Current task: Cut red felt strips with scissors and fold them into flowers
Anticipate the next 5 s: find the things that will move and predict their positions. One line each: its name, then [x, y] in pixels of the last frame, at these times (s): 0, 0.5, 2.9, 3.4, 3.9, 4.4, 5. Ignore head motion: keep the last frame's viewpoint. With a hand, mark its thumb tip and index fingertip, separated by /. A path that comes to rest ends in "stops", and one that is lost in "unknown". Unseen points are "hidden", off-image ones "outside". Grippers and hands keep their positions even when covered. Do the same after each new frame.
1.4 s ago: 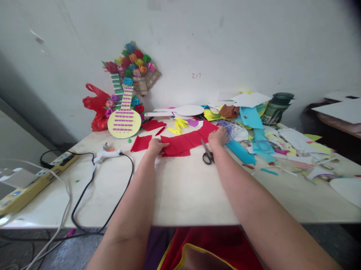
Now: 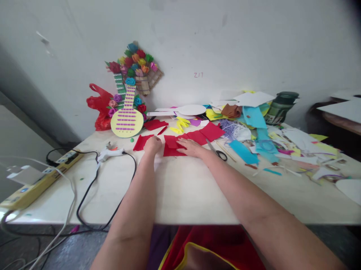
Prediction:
long red felt strip: [193, 138] [193, 137] [187, 134] [191, 131] [187, 130] [188, 140] [187, 138]
small red felt piece: [173, 153] [173, 153] [173, 153] [178, 145] [176, 146] [175, 149] [174, 151]
left hand: [161, 145]/[161, 143] [168, 147]/[164, 145] [166, 138]/[165, 126] [168, 139]/[166, 137] [168, 146]/[161, 142] [162, 149]/[161, 141] [163, 150]/[161, 140]
right hand: [177, 150]/[176, 141] [177, 146]/[177, 140] [184, 131]/[182, 131] [192, 125]/[192, 126] [185, 126]/[184, 126] [181, 139]/[181, 138] [185, 139]/[181, 135]

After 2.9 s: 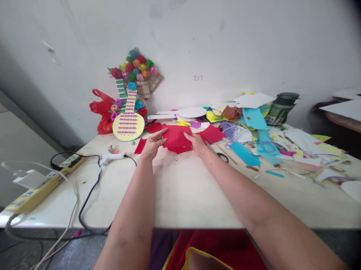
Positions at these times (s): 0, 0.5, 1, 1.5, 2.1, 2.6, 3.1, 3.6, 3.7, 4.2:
left hand: [166, 141]/[166, 129] [168, 142]/[167, 139] [169, 149]/[162, 145] [163, 152]/[162, 144] [164, 153]/[162, 143] [164, 154]/[161, 144] [163, 154]/[160, 144] [160, 152]/[160, 145] [162, 150]/[160, 144] [176, 147]/[174, 140]
right hand: [185, 133]/[182, 133] [192, 127]/[192, 128] [185, 128]/[184, 129] [182, 141]/[182, 141] [185, 141]/[181, 137] [185, 142]/[181, 140] stops

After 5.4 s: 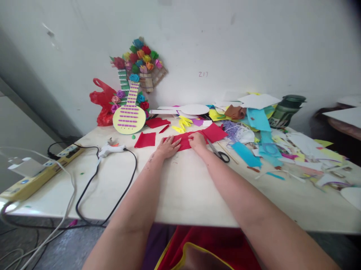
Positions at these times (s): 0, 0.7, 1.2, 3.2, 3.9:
left hand: [180, 145]/[180, 139] [176, 145]/[176, 136] [155, 135]/[155, 133] unknown
right hand: [190, 139]/[188, 137] [176, 144]/[177, 139] unknown

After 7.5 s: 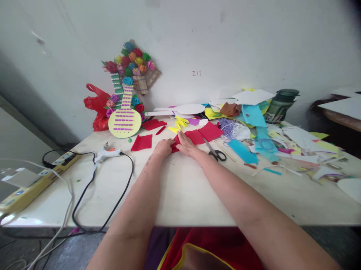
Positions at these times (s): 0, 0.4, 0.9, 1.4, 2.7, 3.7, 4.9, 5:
left hand: [169, 147]/[177, 141] [171, 142]/[175, 142] [175, 143]/[165, 144] [173, 143]/[170, 140] [175, 141]/[170, 141] [176, 140]/[173, 140] [175, 138]/[174, 140] [175, 137]/[174, 139]
right hand: [177, 145]/[178, 133] [175, 147]/[175, 140] [175, 148]/[175, 141] [176, 145]/[175, 139] [178, 145]/[177, 137] [180, 144]/[179, 138] [185, 141]/[187, 141] [190, 139]/[192, 138]

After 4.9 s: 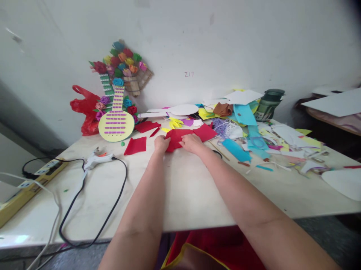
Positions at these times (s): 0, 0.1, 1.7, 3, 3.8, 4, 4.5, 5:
long red felt strip: [186, 135] [184, 136] [186, 135] [177, 135] stops
black-handled scissors: [217, 154] hidden [207, 142] [186, 143] [187, 141] [187, 140] [186, 141] [184, 141]
left hand: [169, 139]/[168, 141] [169, 139]/[168, 141] [171, 135]/[169, 136] [168, 133]/[167, 132] stops
right hand: [180, 142]/[182, 142] [185, 140]/[187, 139] [205, 148]/[205, 148] [185, 137]/[182, 147] [185, 135]/[180, 144] stops

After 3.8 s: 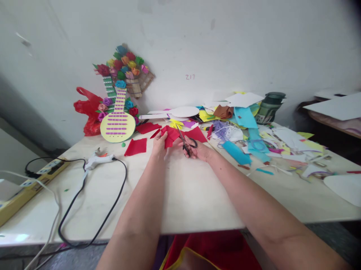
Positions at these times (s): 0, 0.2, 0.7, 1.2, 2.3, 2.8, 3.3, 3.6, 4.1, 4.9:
right hand: [185, 137]/[180, 146] [185, 137]/[180, 146] [183, 138]/[180, 146] [184, 137]/[178, 146] [182, 136]/[178, 144] [181, 137]/[177, 145] [178, 141]/[179, 146] [178, 141]/[182, 141] [177, 143]/[184, 140] [182, 137]/[183, 145]

